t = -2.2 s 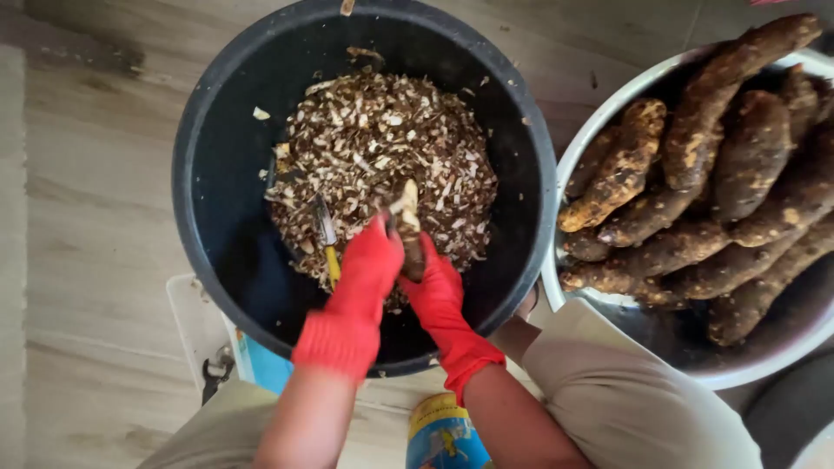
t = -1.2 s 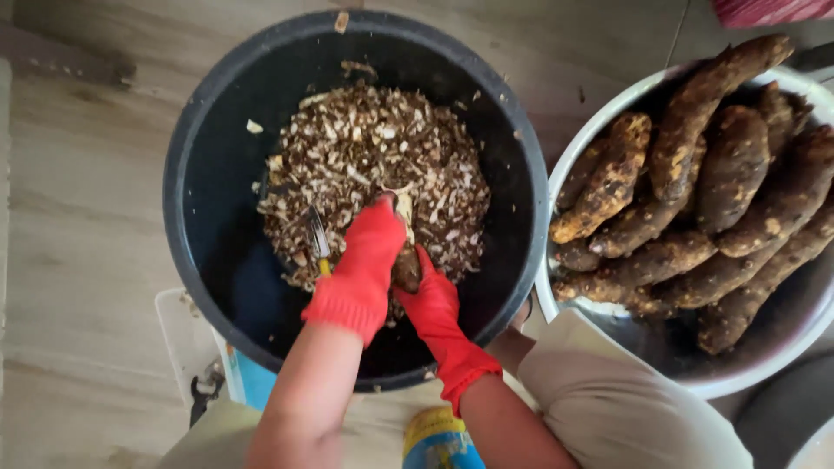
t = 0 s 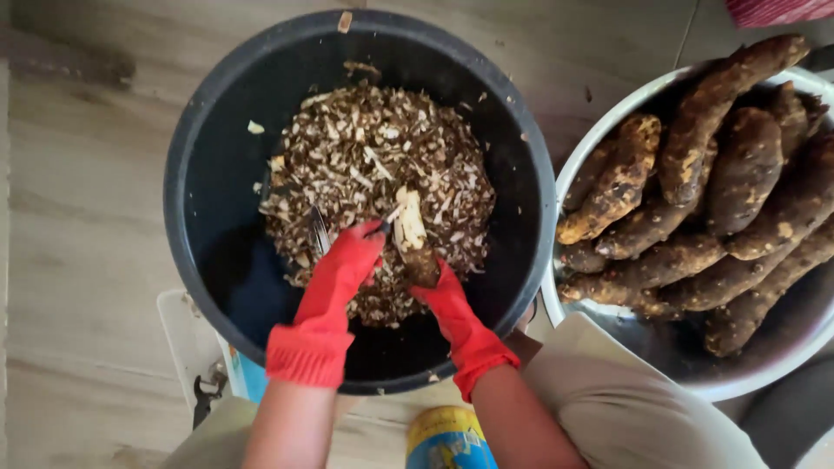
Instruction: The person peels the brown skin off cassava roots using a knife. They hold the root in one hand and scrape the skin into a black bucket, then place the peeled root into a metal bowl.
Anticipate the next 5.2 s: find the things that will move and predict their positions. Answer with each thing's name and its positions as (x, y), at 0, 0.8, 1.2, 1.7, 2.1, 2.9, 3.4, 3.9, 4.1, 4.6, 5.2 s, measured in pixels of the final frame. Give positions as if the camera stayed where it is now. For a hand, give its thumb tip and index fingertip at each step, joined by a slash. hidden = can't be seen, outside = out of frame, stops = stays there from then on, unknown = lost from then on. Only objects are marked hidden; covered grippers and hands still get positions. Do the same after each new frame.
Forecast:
partly peeled cassava root: (414, 238) (416, 243) (422, 258) (408, 233) (440, 242) (417, 241) (420, 248) (407, 250) (417, 243) (409, 253) (423, 267)
white Y-peeler with dark handle: (386, 221) hidden hidden (374, 208) (408, 254) (396, 207) (397, 240) (395, 236) (401, 248) (387, 223) (402, 267)
left hand: (382, 233)/(380, 227) (402, 223)/(398, 203) (412, 215)/(403, 194) (366, 222)/(369, 219) (403, 284)/(398, 254) (391, 237)/(389, 205) (388, 270)/(386, 236) (401, 264)/(399, 235) (400, 279)/(400, 244) (381, 253)/(378, 226) (394, 299)/(396, 266)
right hand: (407, 287)/(427, 255) (408, 287)/(428, 252) (409, 292)/(429, 250) (396, 277)/(420, 251) (395, 258)/(405, 240) (384, 279)/(399, 233) (374, 274)/(392, 231) (379, 274)/(396, 237) (384, 255)/(401, 233) (385, 310)/(375, 259) (392, 283)/(389, 280)

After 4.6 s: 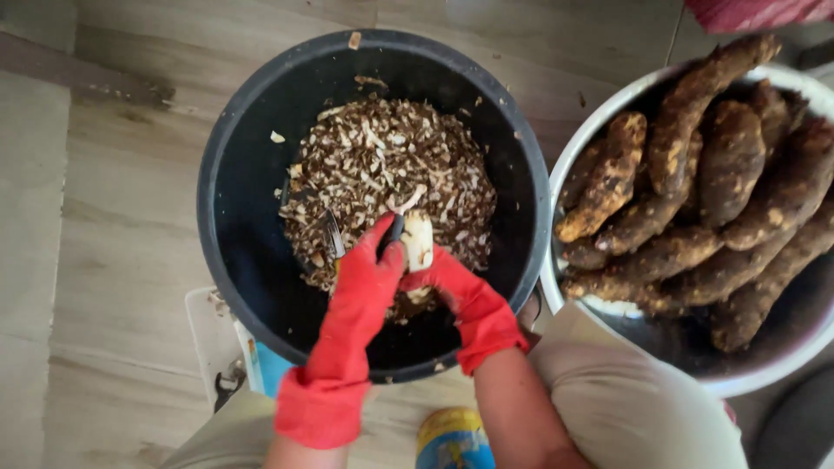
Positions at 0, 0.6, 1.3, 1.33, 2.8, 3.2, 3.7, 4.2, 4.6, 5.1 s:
partly peeled cassava root: (418, 250) (429, 252) (422, 242) (423, 238) (420, 267) (421, 269) (406, 260) (407, 255) (401, 240) (415, 234)
white Y-peeler with dark handle: (397, 216) (410, 253) (355, 213) (353, 219) (394, 221) (397, 251) (391, 248) (388, 244) (387, 186) (400, 226)
left hand: (392, 243)/(389, 221) (403, 281)/(405, 254) (352, 242)/(346, 226) (357, 247)/(349, 232) (392, 230)/(392, 227) (399, 264)/(395, 255) (390, 260)/(387, 251) (391, 236)/(385, 230) (384, 193)/(383, 191) (398, 240)/(396, 233)
right hand: (396, 303)/(387, 256) (401, 266)/(399, 265) (406, 245)/(403, 225) (407, 241)/(406, 222) (428, 258)/(427, 272) (429, 252)/(426, 274) (411, 257)/(404, 278) (399, 251)/(400, 271) (409, 242)/(391, 259) (393, 255)/(409, 254)

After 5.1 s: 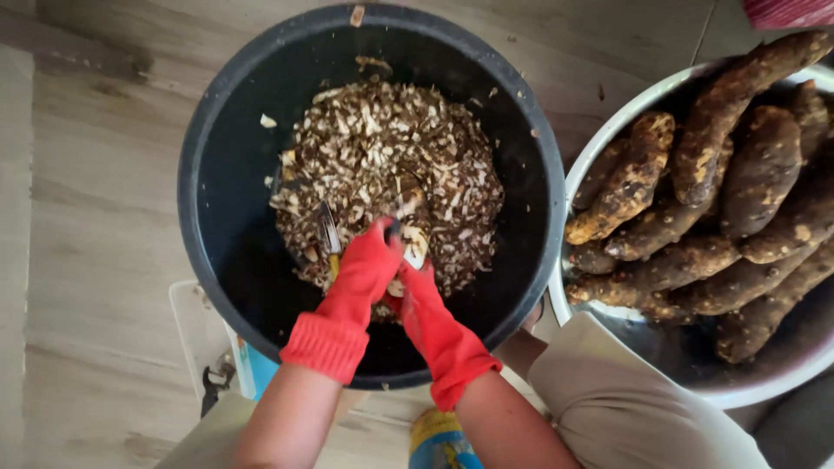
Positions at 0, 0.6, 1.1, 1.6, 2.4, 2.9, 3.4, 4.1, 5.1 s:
white Y-peeler with dark handle: (396, 219) (392, 188) (394, 195) (410, 260) (396, 195) (386, 198) (399, 198) (409, 247) (412, 229)
left hand: (394, 235)/(391, 226) (394, 200)/(389, 192) (405, 212)/(395, 206) (408, 277)/(408, 256) (396, 205)/(393, 202) (379, 209)/(387, 216) (398, 208)/(397, 202) (410, 267)/(408, 249) (409, 244)/(409, 232)
right hand: (388, 251)/(404, 248) (375, 245)/(414, 245) (388, 253)/(406, 254) (389, 252)/(412, 252) (399, 268)/(426, 253) (403, 271)/(423, 264) (427, 260)/(443, 248) (402, 269)/(430, 244) (400, 276)/(432, 238)

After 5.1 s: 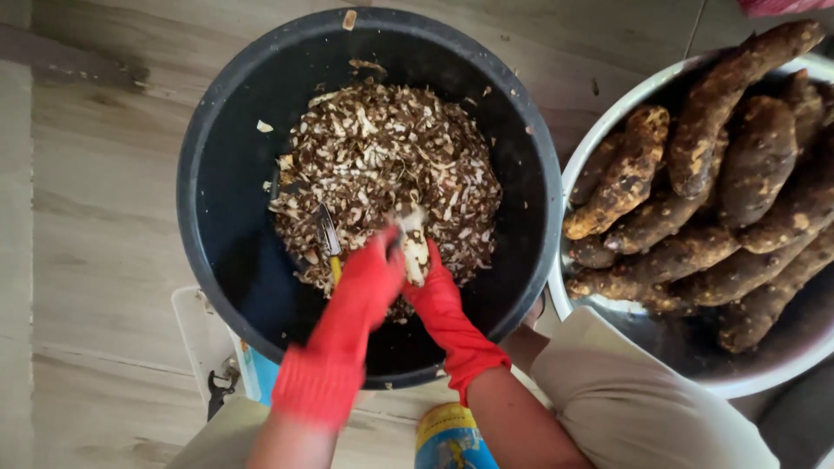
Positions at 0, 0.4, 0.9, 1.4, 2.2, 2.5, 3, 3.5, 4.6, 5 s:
partly peeled cassava root: (413, 242) (406, 237) (405, 236) (413, 242) (414, 237) (411, 247) (409, 313) (409, 391) (391, 347) (397, 346)
white Y-peeler with dark handle: (400, 233) (388, 204) (386, 216) (399, 195) (379, 225) (395, 275) (366, 327) (359, 461) outside outside
left hand: (398, 248)/(398, 236) (395, 221)/(393, 210) (381, 227)/(378, 217) (399, 203)/(398, 194) (376, 242)/(373, 233) (390, 307)/(391, 267) (358, 376)/(352, 315) outside/(358, 437) outside outside
right hand: (392, 280)/(423, 241) (396, 284)/(423, 241) (401, 287)/(422, 238) (404, 290)/(426, 242) (401, 257)/(433, 228) (381, 281)/(400, 235) (362, 332)/(389, 265) (357, 430)/(379, 334) (353, 419)/(367, 301) (384, 382)/(359, 295)

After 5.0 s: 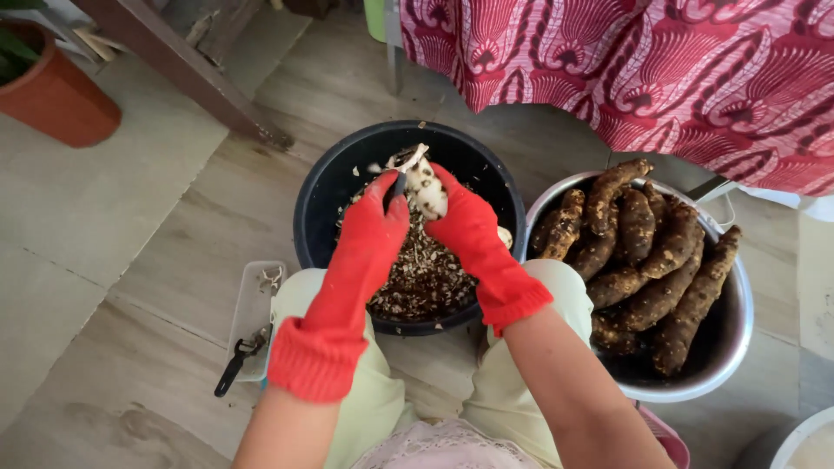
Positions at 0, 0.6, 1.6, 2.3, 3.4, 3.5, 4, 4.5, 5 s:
partly peeled cassava root: (439, 203) (459, 196) (434, 199) (446, 195) (460, 194) (461, 194) (467, 188) (458, 194) (461, 166)
white Y-peeler with dark handle: (401, 175) (398, 184) (396, 193) (419, 167) (437, 244) (441, 211) (432, 246) (398, 177) (415, 158)
left hand: (396, 198)/(397, 177) (408, 205)/(403, 183) (391, 216)/(389, 196) (423, 189)/(422, 163) (429, 270)/(437, 237) (438, 233)/(444, 205) (425, 273)/(434, 243) (414, 196)/(394, 175) (428, 183)/(400, 153)
right hand: (426, 229)/(430, 167) (439, 218)/(423, 167) (422, 221)/(423, 162) (456, 132)/(423, 165) (476, 134)/(457, 153) (471, 133)/(459, 147) (495, 135)/(504, 158) (495, 143)/(477, 154) (488, 134)/(446, 146)

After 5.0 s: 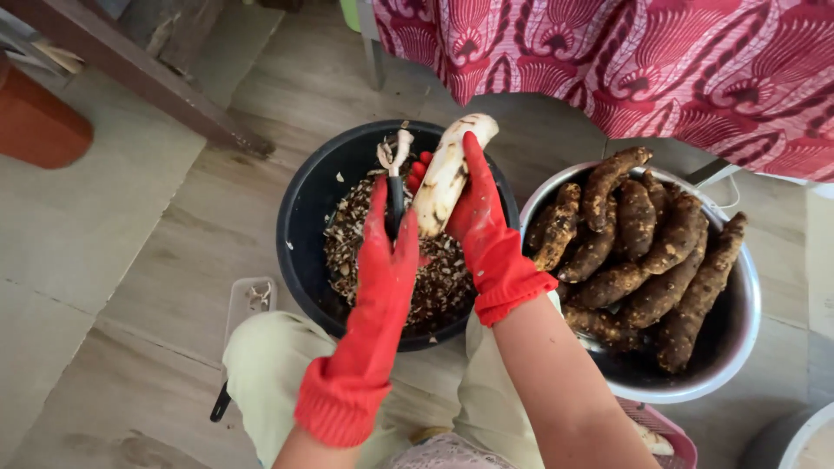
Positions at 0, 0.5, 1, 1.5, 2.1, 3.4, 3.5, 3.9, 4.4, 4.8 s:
partly peeled cassava root: (448, 175) (445, 168) (450, 167) (441, 171) (433, 178) (423, 213) (418, 212) (418, 215) (414, 219) (416, 210)
white Y-peeler with dark handle: (394, 177) (422, 179) (417, 246) (416, 251) (394, 184) (387, 216) (385, 214) (395, 214) (398, 171) (400, 164)
left hand: (409, 206)/(378, 170) (420, 205)/(417, 170) (409, 283)/(411, 240) (408, 290)/(408, 248) (394, 218)/(385, 190) (385, 236)/(387, 204) (385, 226)/(387, 197) (392, 237)/(393, 205) (400, 198)/(392, 168) (410, 189)/(392, 167)
right hand: (476, 140)/(432, 153) (494, 158)/(446, 160) (456, 146)/(431, 161) (455, 144)/(430, 156) (445, 157)/(408, 170) (404, 180)/(402, 167) (390, 219)/(419, 164) (375, 222)/(413, 165) (379, 232)/(415, 184) (388, 219)/(417, 192)

